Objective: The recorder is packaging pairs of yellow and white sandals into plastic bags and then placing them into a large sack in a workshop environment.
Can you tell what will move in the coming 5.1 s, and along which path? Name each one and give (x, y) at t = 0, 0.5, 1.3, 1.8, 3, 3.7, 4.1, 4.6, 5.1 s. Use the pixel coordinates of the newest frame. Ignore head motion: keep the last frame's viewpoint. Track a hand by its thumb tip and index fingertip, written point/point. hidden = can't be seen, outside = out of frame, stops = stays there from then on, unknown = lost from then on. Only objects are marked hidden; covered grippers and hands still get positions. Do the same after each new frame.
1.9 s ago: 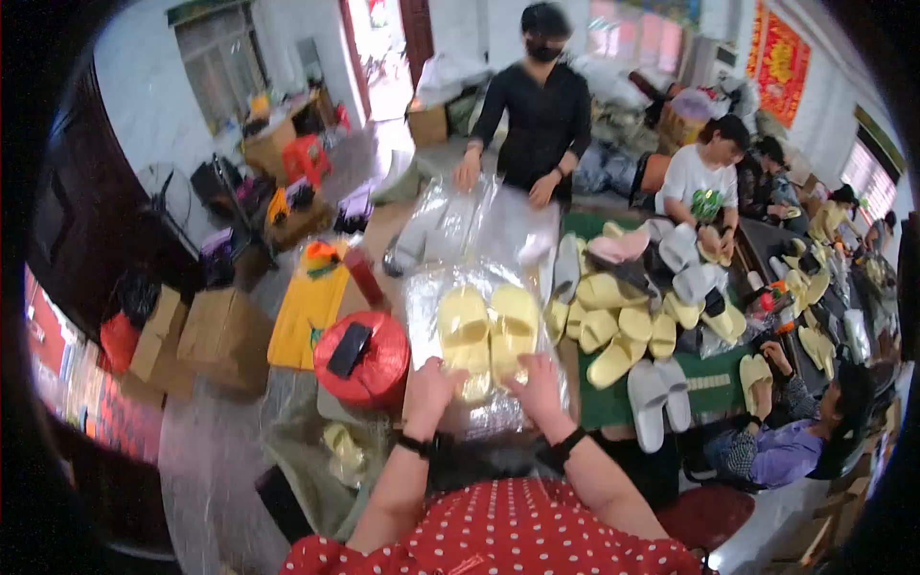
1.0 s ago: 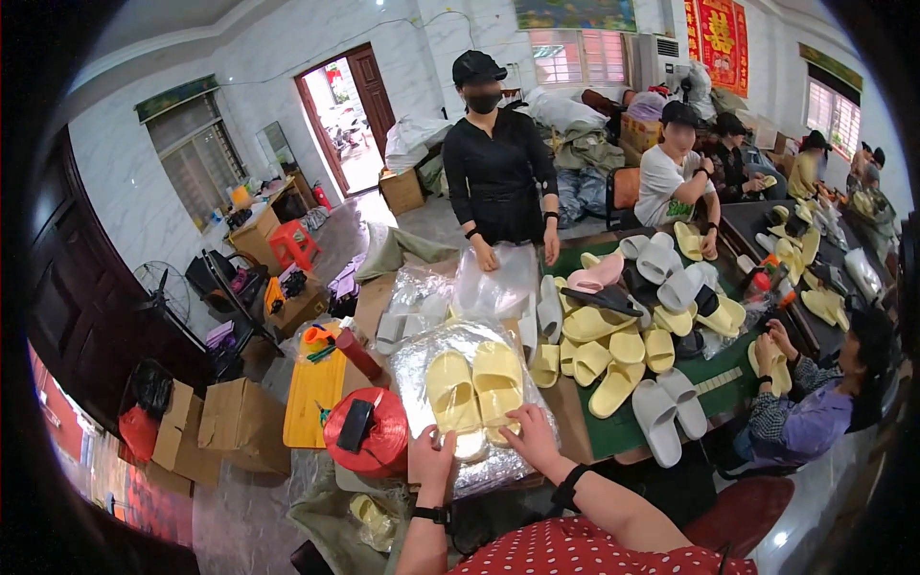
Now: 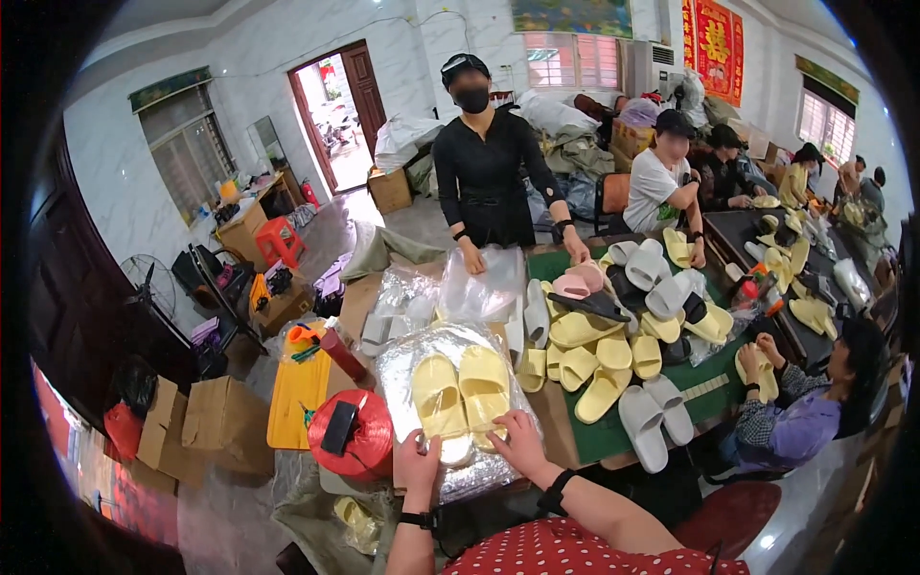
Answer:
left hand: (438, 439)/(420, 432) (440, 443)/(424, 436) (442, 443)/(426, 437) (450, 441)/(435, 437) (440, 439)/(424, 434) (438, 439)/(412, 430) (443, 439)/(414, 430) (441, 430)/(431, 417) (430, 437)/(431, 424)
right hand: (492, 436)/(498, 422) (493, 439)/(500, 425) (495, 439)/(502, 426) (504, 436)/(510, 424) (494, 434)/(500, 423) (495, 436)/(505, 420) (500, 434)/(509, 421) (502, 429)/(511, 417) (514, 433)/(539, 398)

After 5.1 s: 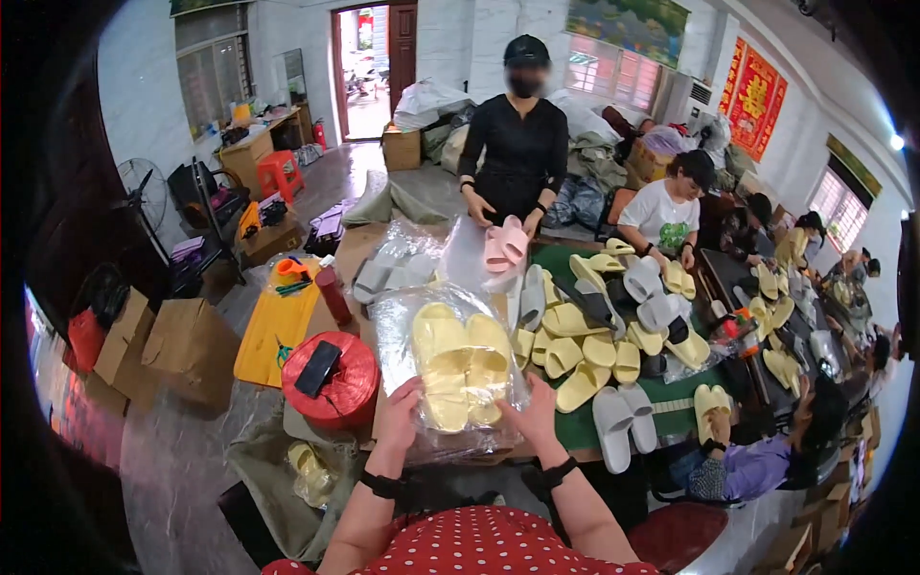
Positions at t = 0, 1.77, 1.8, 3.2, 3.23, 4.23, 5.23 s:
bagged pair of yellow sandals: (461, 367) (260, 422) (250, 434) (306, 477) stops
pair of yellow sandals: (712, 413) (712, 413) (712, 413) (712, 413) (712, 413) (643, 392) (453, 359)
left hand: (420, 392)/(422, 380) (292, 459)/(290, 449) (277, 465)/(274, 456) (427, 417)/(421, 391) (433, 417)/(427, 390) (442, 431)/(435, 403) (453, 430)/(448, 402)
right hand: (500, 404)/(530, 375) (473, 412)/(482, 390) (477, 412)/(485, 390) (465, 425)/(473, 403) (465, 425)/(471, 403) (631, 404)/(648, 405) (450, 384)/(471, 369)

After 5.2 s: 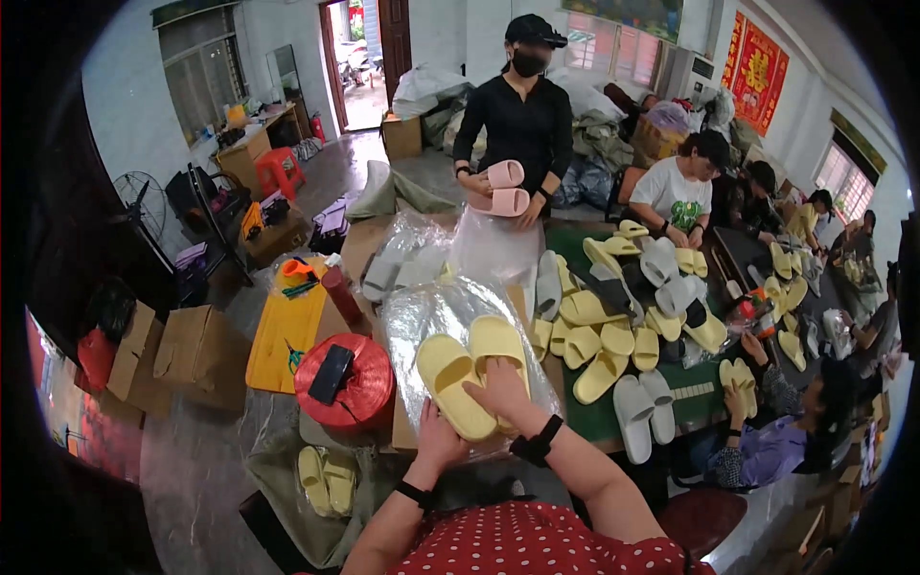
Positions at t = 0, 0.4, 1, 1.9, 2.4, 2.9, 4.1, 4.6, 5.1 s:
pair of yellow sandals: (473, 374) (465, 370) (465, 361) (458, 359) (463, 364) (458, 361) (566, 366) (596, 414) (598, 411)
clear plastic bag: (446, 321) (446, 321) (446, 321) (446, 321) (446, 321) (446, 321) (446, 321) (446, 321) (463, 367)
left hand: (473, 429)/(466, 401) (472, 431)/(465, 403) (478, 425)/(468, 401) (478, 424)/(468, 396) (481, 425)/(472, 397) (479, 431)/(472, 401) (479, 430)/(469, 392) (476, 448)/(468, 406) (455, 404)/(453, 398)
right hand: (467, 383)/(488, 365) (464, 375)/(485, 371) (464, 362)/(487, 368) (453, 368)/(474, 352) (456, 361)/(478, 349) (459, 356)/(474, 352) (570, 365)/(571, 359) (602, 419)/(605, 408) (610, 419)/(612, 407)

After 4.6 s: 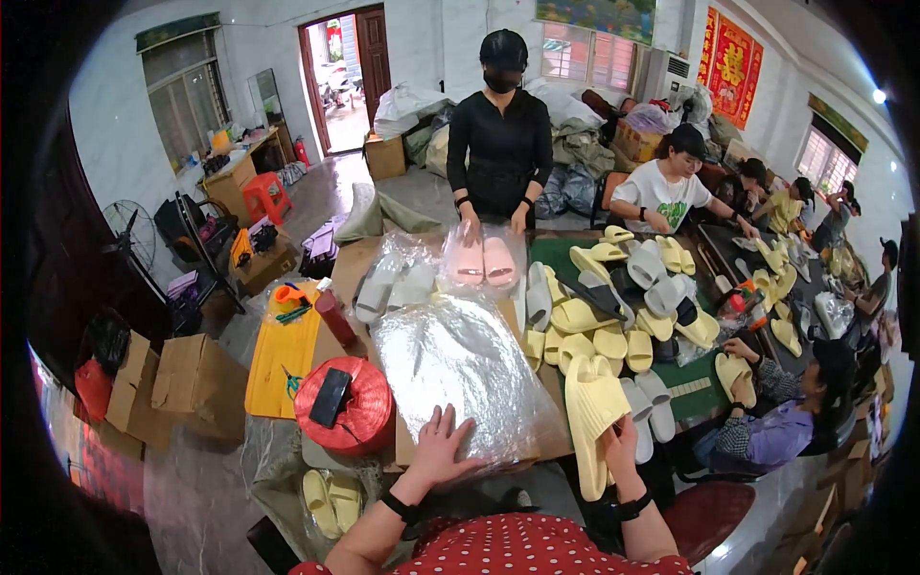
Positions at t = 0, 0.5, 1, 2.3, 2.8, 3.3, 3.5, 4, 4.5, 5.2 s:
pair of yellow sandals: (595, 417) (606, 416) (566, 450) (459, 371) stops
left hand: (481, 460)/(469, 420) (457, 419)/(454, 413) (465, 423)/(462, 420) (482, 460)/(500, 436) (458, 455)/(470, 433) (454, 467)/(458, 436) (439, 470)/(439, 431) (419, 472)/(428, 440) (422, 432)/(418, 435) (396, 428)/(402, 422)
right hand: (602, 422)/(605, 412) (610, 421)/(611, 409) (580, 461)/(581, 438) (468, 381)/(472, 369) (463, 439)/(457, 393) (473, 430)/(465, 394) (488, 430)/(483, 398) (481, 442)/(474, 418) (535, 405)/(544, 402) (554, 379)/(552, 376)

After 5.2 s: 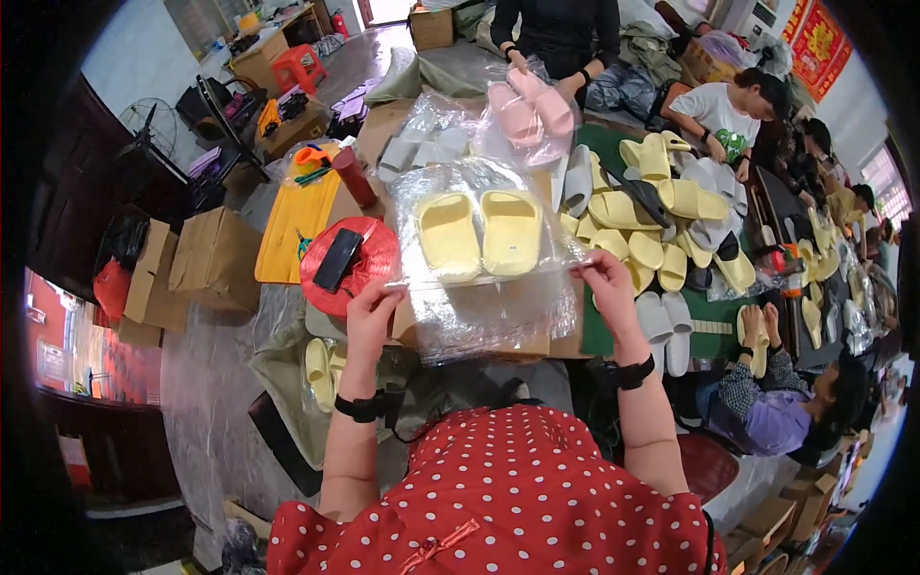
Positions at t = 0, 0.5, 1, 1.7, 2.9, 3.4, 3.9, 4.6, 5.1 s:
pair of yellow sandals: (479, 234) (487, 248) (500, 246) (401, 254) (336, 380) stops
clear plastic bag: (482, 241) (484, 247) (501, 252) (406, 256) (335, 382) stops
pair of white sandals: (664, 331) (664, 331) (664, 331) (664, 331) (664, 331) (666, 330) (649, 338) (600, 271) (522, 268)
left hand: (396, 297)/(403, 290) (435, 307)/(427, 311) (473, 286)/(460, 274) (389, 316)/(392, 296) (340, 332)/(308, 308) (473, 338)/(471, 303) (465, 338)/(461, 309) (477, 339)/(469, 303) (477, 333)/(475, 305)
right hand: (580, 271)/(579, 267) (536, 306)/(560, 304) (542, 288)/(551, 279) (472, 331)/(476, 292) (569, 304)/(584, 293) (637, 331)/(644, 328) (658, 339)/(662, 330) (618, 281)/(626, 260) (540, 270)/(546, 261)

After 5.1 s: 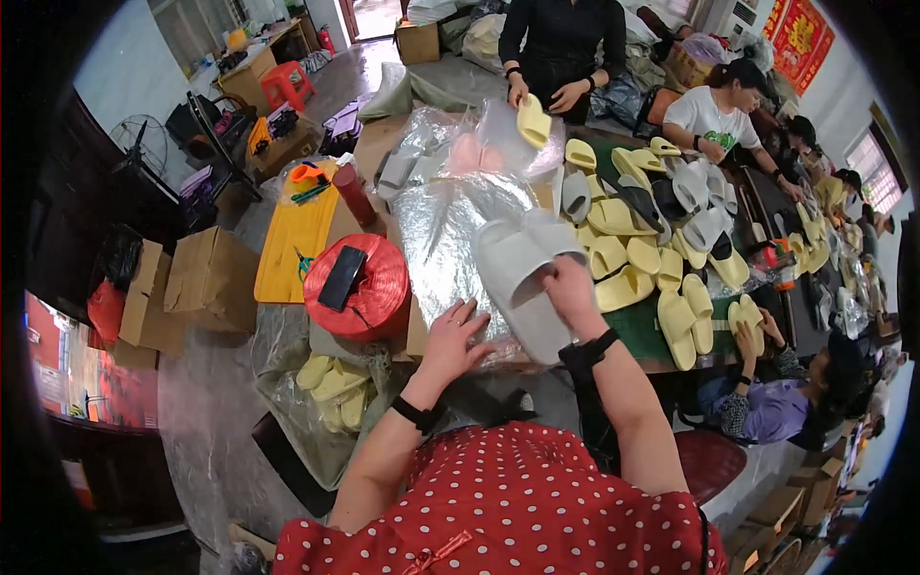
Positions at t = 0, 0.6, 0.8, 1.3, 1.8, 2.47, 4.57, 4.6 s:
pair of white sandals: (529, 279) (633, 352) (630, 358) (615, 361) (588, 354) (610, 343) (617, 332) (621, 330)
left hand: (488, 345)/(485, 318) (478, 313)/(481, 299) (495, 331)/(490, 316) (486, 317)/(482, 311) (474, 294)/(476, 299) (458, 305)/(463, 303) (483, 322)/(482, 320) (481, 316)/(481, 314)
right hand: (545, 280)/(551, 271) (650, 355)/(651, 338) (636, 363)/(643, 346) (632, 365)/(636, 346) (600, 372)/(607, 362) (623, 353)/(631, 354) (636, 342)/(643, 330) (640, 342)/(648, 329)

